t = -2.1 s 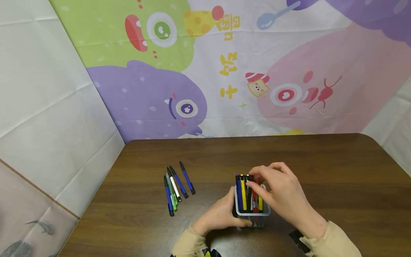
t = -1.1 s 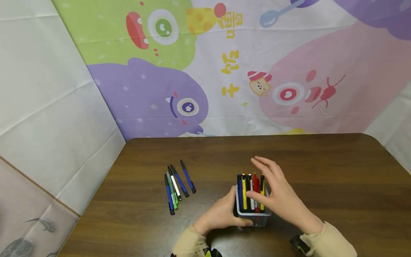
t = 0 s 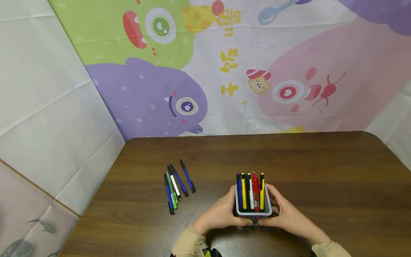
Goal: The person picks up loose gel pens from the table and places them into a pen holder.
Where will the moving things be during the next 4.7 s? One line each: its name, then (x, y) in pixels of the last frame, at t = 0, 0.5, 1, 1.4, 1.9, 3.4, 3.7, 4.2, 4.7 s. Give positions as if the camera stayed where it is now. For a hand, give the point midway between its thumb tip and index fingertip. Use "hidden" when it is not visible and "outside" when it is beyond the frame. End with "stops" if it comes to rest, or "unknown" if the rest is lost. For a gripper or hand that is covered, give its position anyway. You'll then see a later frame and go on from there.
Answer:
blue gel pen with black grip: (187, 176) (187, 176) (187, 176) (187, 176) (187, 176) (184, 169) (189, 173) (202, 176) (197, 174)
left hand: (245, 199) (245, 197) (232, 197) (208, 179) (195, 180) (192, 181) (192, 181) (199, 180) (208, 185)

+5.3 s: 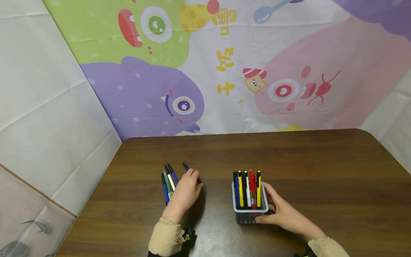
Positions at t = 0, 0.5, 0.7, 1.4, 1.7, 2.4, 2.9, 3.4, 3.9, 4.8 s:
blue gel pen with black grip: (189, 170) (197, 172) (201, 174) (211, 185) (217, 178) (235, 191) (237, 195) (238, 195) (239, 194) (237, 191)
left hand: (200, 180) (195, 166) (198, 163) (202, 161) (204, 160) (232, 172) (233, 179) (233, 178) (235, 176) (191, 180)

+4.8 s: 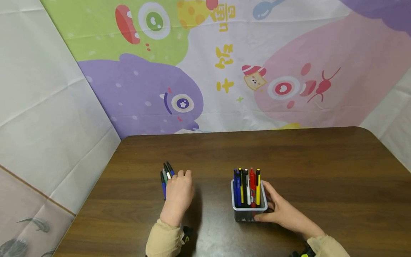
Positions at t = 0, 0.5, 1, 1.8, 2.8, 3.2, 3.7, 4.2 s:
blue gel pen with black grip: (173, 173) (173, 173) (175, 175) (177, 178) (198, 173) (206, 171) (206, 167) (223, 177)
left hand: (190, 179) (188, 186) stops

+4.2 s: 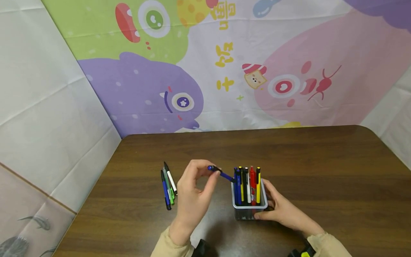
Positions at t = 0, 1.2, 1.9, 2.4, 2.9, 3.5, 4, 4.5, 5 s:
blue gel pen with black grip: (223, 174) (237, 189) stops
left hand: (214, 167) (232, 176) (235, 176) (234, 175) (219, 169) (192, 177) (182, 184) (181, 183) (184, 184)

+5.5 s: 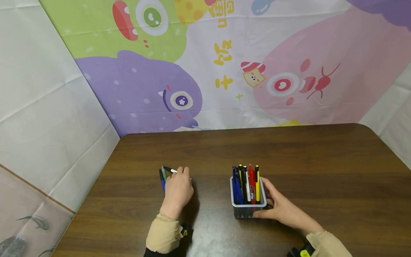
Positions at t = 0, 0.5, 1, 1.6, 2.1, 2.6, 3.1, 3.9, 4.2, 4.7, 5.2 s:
white gel pen with black grip: (176, 172) (186, 160) (200, 171) (222, 179) (234, 190) stops
left hand: (187, 175) (186, 157) (189, 154) (213, 164) (229, 174) (232, 175) (230, 178) (180, 171) (172, 179) (171, 186) (169, 185)

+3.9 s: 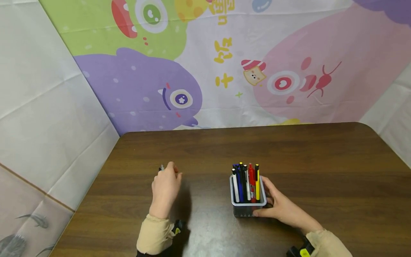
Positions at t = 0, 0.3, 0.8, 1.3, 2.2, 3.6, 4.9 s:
green gel pen: (162, 167) (162, 167) (169, 179) (169, 178) (179, 161) (232, 186) (237, 185)
left hand: (180, 170) (172, 178) (170, 184) (168, 184) (172, 159) (222, 170) (213, 160)

